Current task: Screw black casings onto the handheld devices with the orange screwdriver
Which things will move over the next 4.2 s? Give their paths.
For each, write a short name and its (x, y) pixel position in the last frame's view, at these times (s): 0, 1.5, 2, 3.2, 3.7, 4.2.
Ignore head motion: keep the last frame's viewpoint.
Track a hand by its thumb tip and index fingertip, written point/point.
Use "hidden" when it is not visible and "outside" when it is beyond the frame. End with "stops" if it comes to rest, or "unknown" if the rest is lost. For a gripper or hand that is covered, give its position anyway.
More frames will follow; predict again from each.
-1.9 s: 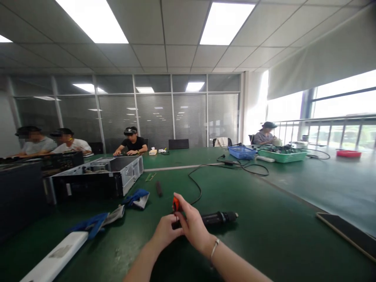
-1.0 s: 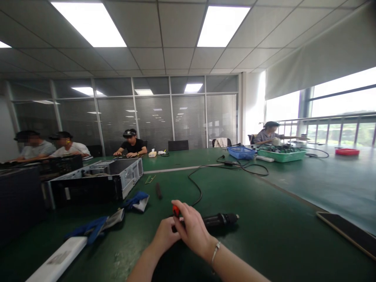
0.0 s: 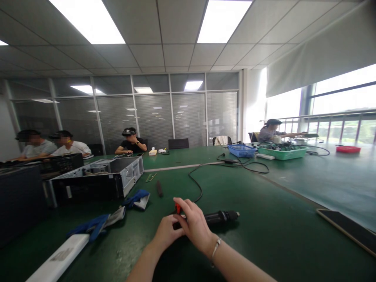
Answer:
orange-handled screwdriver: (178, 209) (178, 207) (179, 210) (181, 207) (199, 190) (193, 195)
black corded handheld device: (211, 219) (210, 221) (210, 221) (210, 222) (202, 224) (202, 224)
black plastic casing: (210, 216) (209, 219) (209, 218) (210, 219) (197, 222) (194, 222)
left hand: (184, 230)/(184, 229) (186, 232)/(186, 230) (185, 231)/(185, 230) (188, 232)/(186, 230) (191, 236)/(188, 226) (191, 236)/(189, 226)
right hand: (179, 216)/(173, 201) (180, 216)/(174, 199) (179, 218)/(174, 201) (182, 215)/(178, 198) (196, 195)/(199, 179) (190, 201)/(190, 186)

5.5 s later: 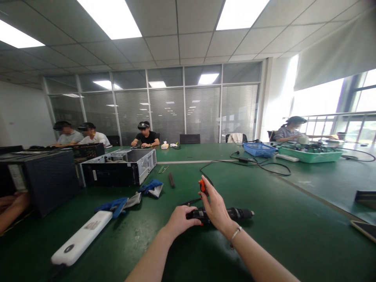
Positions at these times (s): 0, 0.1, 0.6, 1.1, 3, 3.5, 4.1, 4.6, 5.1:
orange-handled screwdriver: (202, 186) (204, 186) (197, 261) (207, 252) (210, 242) (208, 243) stops
black corded handheld device: (211, 215) (210, 215) (220, 214) (218, 214) (308, 201) (307, 201) (305, 201) (321, 212) (321, 212)
black plastic casing: (204, 213) (205, 213) (214, 212) (212, 212) (304, 196) (302, 193) (300, 189) (272, 198) (264, 197)
left hand: (202, 224)/(199, 217) (203, 225)/(200, 217) (201, 225)/(200, 214) (202, 225)/(201, 212) (209, 250)/(206, 242) (211, 249)/(207, 241) (211, 252)/(206, 242) (211, 238)/(206, 238) (193, 203)/(192, 212)
right hand: (204, 194)/(203, 177) (205, 193)/(207, 176) (206, 270)/(185, 259) (221, 218)/(216, 209) (305, 205)/(319, 216) unknown

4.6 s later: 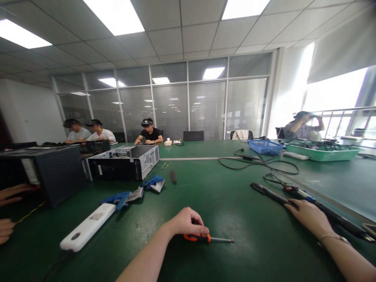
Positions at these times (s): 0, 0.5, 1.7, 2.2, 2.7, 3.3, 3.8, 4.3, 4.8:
black corded handheld device: (326, 211) (326, 211) (326, 211) hidden hidden (214, 200) (213, 203) (212, 206) (209, 204)
black plastic casing: (275, 197) (267, 195) (212, 217) (212, 218) (212, 219) (211, 219) (212, 221) (208, 202) (203, 200)
left hand: (209, 234)/(205, 233) (192, 199)/(191, 208) (199, 229)/(199, 214) (199, 229)/(199, 214) (199, 230)/(199, 214) (199, 231)/(199, 214) (199, 231)/(199, 215) (196, 211)/(197, 197) (188, 211)/(189, 191)
right hand: (286, 203)/(288, 201) (279, 203)/(280, 199) (273, 195)/(276, 188) unknown

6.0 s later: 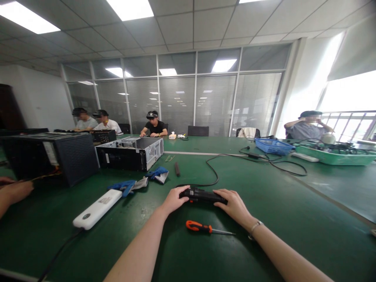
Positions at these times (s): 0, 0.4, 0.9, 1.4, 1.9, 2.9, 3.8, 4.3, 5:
orange-handled screwdriver: (206, 228) (206, 228) (206, 228) (206, 228) (206, 228) (212, 194) (204, 196) stops
black corded handheld device: (210, 197) (210, 197) (210, 197) (211, 198) (216, 205) stops
black plastic casing: (204, 194) (204, 194) (204, 194) (205, 195) (211, 203) (203, 201) (198, 202) stops
left hand: (188, 199)/(192, 187) (188, 200)/(191, 187) (190, 201)/(192, 187) (191, 199)/(192, 189) (196, 211)/(199, 198) (196, 212)/(199, 195) (198, 211)/(200, 197) stops
right hand: (216, 203)/(213, 191) (216, 201)/(213, 192) (216, 203)/(212, 192) (218, 200)/(214, 192) (224, 210)/(220, 201) (210, 200)/(211, 183) (208, 203)/(201, 188) stops

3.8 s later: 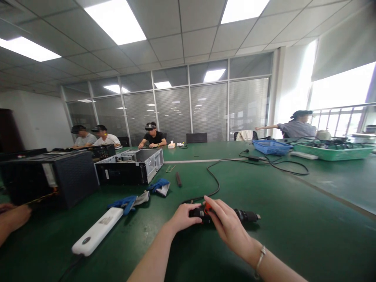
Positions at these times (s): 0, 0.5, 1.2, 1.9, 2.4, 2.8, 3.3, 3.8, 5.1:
orange-handled screwdriver: (207, 207) (208, 211) (208, 209) (209, 210) (208, 212) (208, 212) (208, 212) (208, 210) (213, 196)
black plastic casing: (203, 213) (202, 212) (202, 211) (202, 211) (202, 211) (202, 211) (202, 212) (201, 212) (213, 217)
left hand: (204, 223)/(205, 207) (203, 223)/(205, 210) (203, 223)/(204, 209) (203, 223)/(204, 210) (203, 222)/(204, 210) (203, 223)/(204, 209) (204, 223)/(204, 210) (204, 224)/(203, 212) (208, 230)/(207, 221)
right hand: (212, 214)/(204, 199) (211, 216)/(204, 201) (213, 215)/(205, 200) (211, 216)/(205, 202) (212, 218)/(204, 204) (212, 218)/(205, 204) (213, 218)/(205, 204) (213, 218)/(205, 205) (216, 204)/(212, 188)

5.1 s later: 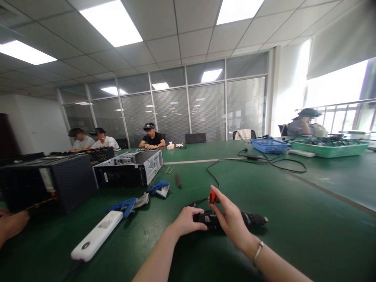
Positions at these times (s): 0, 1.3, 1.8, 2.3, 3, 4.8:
orange-handled screwdriver: (213, 197) (212, 196) (213, 198) (211, 199) (209, 202) (194, 210)
black plastic casing: (214, 218) (209, 217) (210, 218) (210, 219) (208, 220) (229, 217)
left hand: (208, 231)/(208, 223) (209, 231)/(209, 222) (209, 232)/(209, 222) (209, 231)/(208, 223) (209, 232)/(207, 223) (202, 224)/(205, 218)
right hand: (216, 206)/(212, 189) (214, 203)/(210, 184) (213, 204)/(209, 188) (213, 206)/(207, 189) (211, 208)/(206, 191) (198, 216)/(190, 205)

